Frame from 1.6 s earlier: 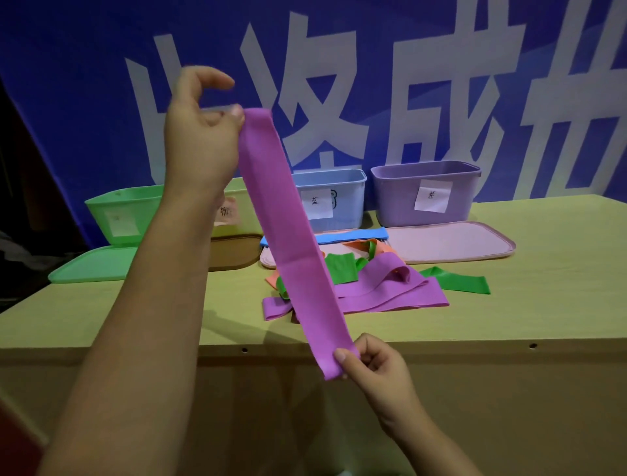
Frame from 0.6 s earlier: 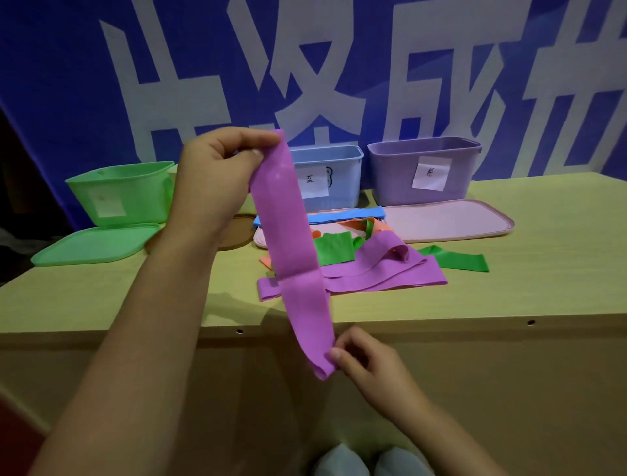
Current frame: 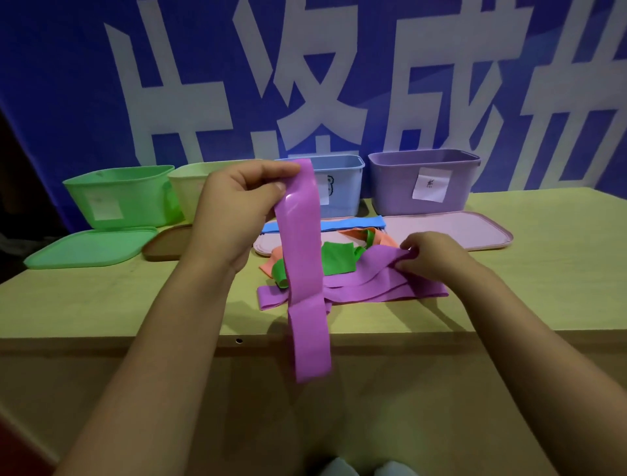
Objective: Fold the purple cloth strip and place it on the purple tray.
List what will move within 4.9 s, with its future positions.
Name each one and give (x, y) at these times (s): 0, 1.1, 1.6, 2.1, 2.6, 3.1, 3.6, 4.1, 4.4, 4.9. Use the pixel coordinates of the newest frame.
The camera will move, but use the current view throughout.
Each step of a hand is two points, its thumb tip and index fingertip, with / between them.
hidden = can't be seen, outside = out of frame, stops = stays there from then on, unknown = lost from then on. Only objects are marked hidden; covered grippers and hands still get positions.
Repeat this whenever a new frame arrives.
purple cloth strip: (305, 270) (311, 277) (321, 269) (346, 277) (340, 350) (340, 360) (349, 347) hidden hidden hidden
purple cloth strip: (372, 265) (389, 138) (421, 117) (445, 282) (380, 321) (377, 332) (379, 323) (360, 331) stops
left hand: (281, 182)/(297, 161) (294, 187)/(308, 171) (309, 172)/(328, 152) (332, 171)/(338, 146) (349, 224)/(367, 206) (354, 235)/(372, 222) (354, 241)/(369, 218) (348, 240)/(367, 221) (353, 247)/(369, 222) (361, 248)/(372, 230)
right hand: (396, 261)/(402, 246) (441, 49)/(436, 53) (440, 16)/outside (412, 139)/(401, 125) (378, 221)/(381, 211) (370, 237)/(374, 228) (364, 239)/(370, 228) (383, 250)/(406, 248) (380, 254)/(417, 249) (372, 246)/(374, 237)

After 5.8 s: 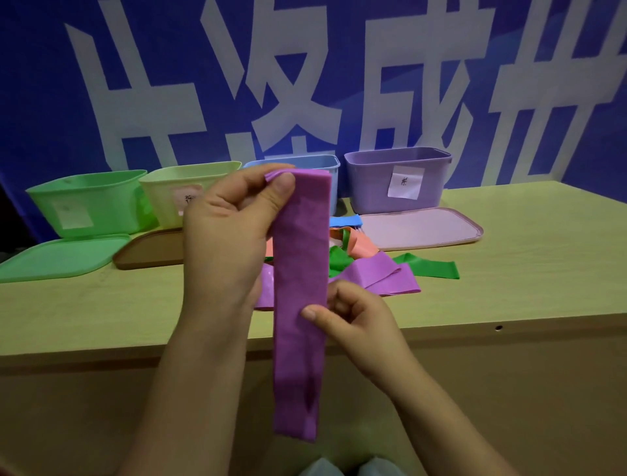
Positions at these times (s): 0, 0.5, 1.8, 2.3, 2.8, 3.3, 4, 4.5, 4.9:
purple cloth strip: (300, 299) (285, 275) (246, 290) (226, 307) (261, 314) (275, 319) (281, 322) (287, 315) (297, 309)
purple cloth strip: (364, 272) (364, 272) (364, 272) (364, 272) (321, 289) (337, 283) (340, 192) (357, 204) (343, 285)
left hand: (293, 182)/(292, 164) (262, 159)/(262, 147) (208, 173)/(204, 149) (189, 208)/(193, 189) (227, 247)/(251, 223) (249, 253)/(271, 232) (253, 247)/(272, 231) (266, 232)/(281, 206) (268, 209)/(276, 181)
right hand: (303, 311)/(315, 315) (310, 322)/(302, 324) (281, 381)/(275, 377) (276, 381)/(273, 395) (371, 256)/(384, 244) (379, 235)/(377, 230) (365, 112)/(351, 81) (384, 59)/(381, 52) (348, 143)/(332, 125)

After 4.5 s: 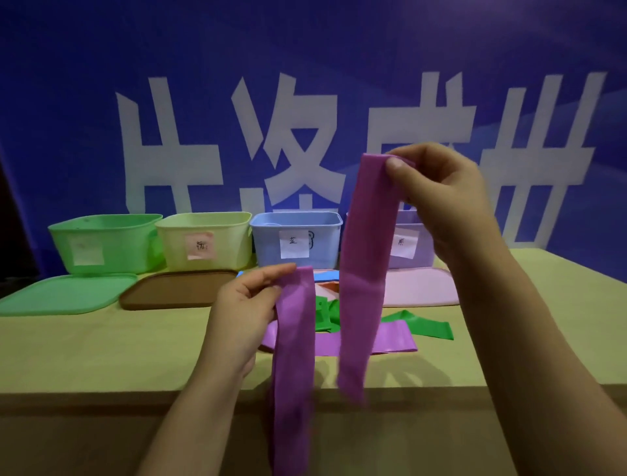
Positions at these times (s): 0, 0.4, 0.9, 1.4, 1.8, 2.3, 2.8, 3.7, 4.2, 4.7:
purple cloth strip: (294, 368) (306, 363) hidden hidden hidden hidden hidden hidden hidden hidden
purple cloth strip: (364, 273) (362, 349) (337, 387) (320, 378) (309, 381) (300, 382) (303, 398) (261, 362) (244, 350) (245, 364)
left hand: (279, 287)/(296, 266) (287, 270)/(296, 247) (317, 300)/(332, 283) (318, 311)/(328, 288) (324, 317)/(323, 295) (307, 325)/(319, 310) (320, 330)/(334, 306) (258, 246)/(262, 236) (228, 221)/(235, 217) (243, 264)/(249, 258)
right hand: (388, 160)/(386, 156) (362, 231)/(349, 214) (340, 304)/(340, 298) (334, 308)/(334, 302) (325, 311)/(325, 310) (325, 336)/(347, 328) (313, 341)/(345, 315) (267, 442)/(264, 424) (269, 452)/(263, 446) (271, 431)/(263, 429)

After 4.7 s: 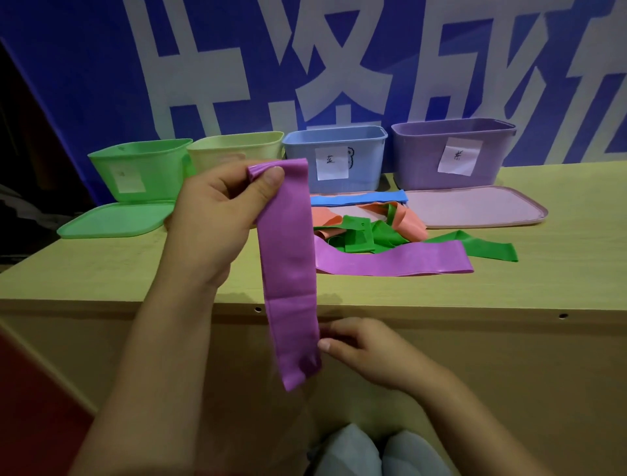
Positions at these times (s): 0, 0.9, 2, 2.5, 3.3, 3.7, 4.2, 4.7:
purple cloth strip: (289, 273) (280, 303) hidden hidden hidden hidden hidden hidden
purple cloth strip: (382, 262) (358, 260) (392, 267) (381, 290) (383, 293) (391, 298) (374, 293) (386, 307)
left hand: (279, 165)/(286, 157) (262, 228)/(280, 211) (316, 200)/(325, 161) (349, 231)/(362, 210) (354, 221)/(372, 203) (366, 231)/(382, 201) (371, 239)/(380, 212) (386, 244)/(395, 217)
right hand: (316, 340)/(308, 338) (301, 230)/(310, 232) (372, 152)/(374, 127) (371, 232)/(372, 228) (385, 230)/(381, 230) (383, 227)/(384, 232) (377, 231)/(401, 213) (387, 229)/(414, 200)

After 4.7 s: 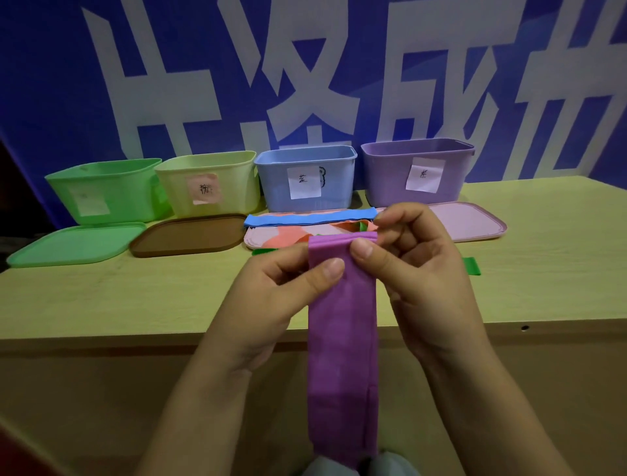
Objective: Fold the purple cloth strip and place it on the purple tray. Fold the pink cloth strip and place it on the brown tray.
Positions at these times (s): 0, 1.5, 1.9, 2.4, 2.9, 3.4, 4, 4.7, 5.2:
purple cloth strip: (343, 343) (288, 248) (293, 262) (299, 277) (356, 191) (432, 185) (454, 212) (450, 223) (482, 214)
left hand: (348, 273)/(357, 244) (278, 118)/(283, 110) (263, 128)/(270, 124) (291, 131)/(300, 127) (312, 61)/(319, 66) (354, 167)/(354, 165) (396, 208)/(400, 191) (420, 215)/(408, 217) (379, 205)/(382, 208)
right hand: (349, 257)/(373, 227) (314, 337)/(306, 339) (322, 321)/(324, 332) (308, 330)/(312, 253) (396, 284)/(389, 267) (515, 197)/(504, 184) (521, 198)/(536, 182) (514, 203)/(530, 194) (407, 218)/(414, 216)

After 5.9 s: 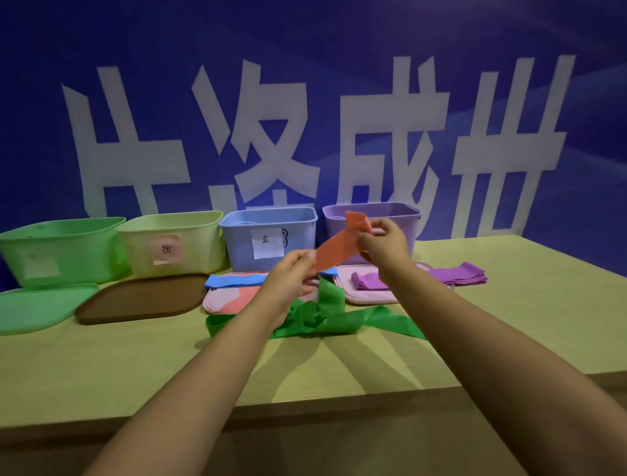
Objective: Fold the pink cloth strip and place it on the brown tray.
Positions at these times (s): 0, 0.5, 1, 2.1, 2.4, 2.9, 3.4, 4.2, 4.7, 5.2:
pink cloth strip: (338, 247) (333, 218) (300, 301) (161, 388) (154, 386) (166, 379) (165, 373) (172, 385) (187, 445) (217, 432)
pink cloth strip: (240, 299) (240, 299) (240, 299) (240, 299) (240, 299) (246, 293) (243, 242) (207, 264) (242, 310) (253, 325)
left hand: (314, 251)/(320, 253) (283, 171)/(307, 189) (258, 193)/(270, 182) (119, 296)/(122, 286) (145, 298)/(156, 286) (140, 303)/(149, 285) (151, 291)/(160, 272) (179, 288)/(163, 257) (204, 344)/(224, 281) (228, 343)/(236, 288)
right hand: (362, 237)/(362, 231) (345, 162)/(346, 145) (277, 285)/(287, 250) outside (247, 286)/(243, 274) (272, 274)/(263, 273) (254, 223)/(251, 224) (222, 226)/(213, 228) (244, 271)/(236, 270) (254, 279)/(248, 276)

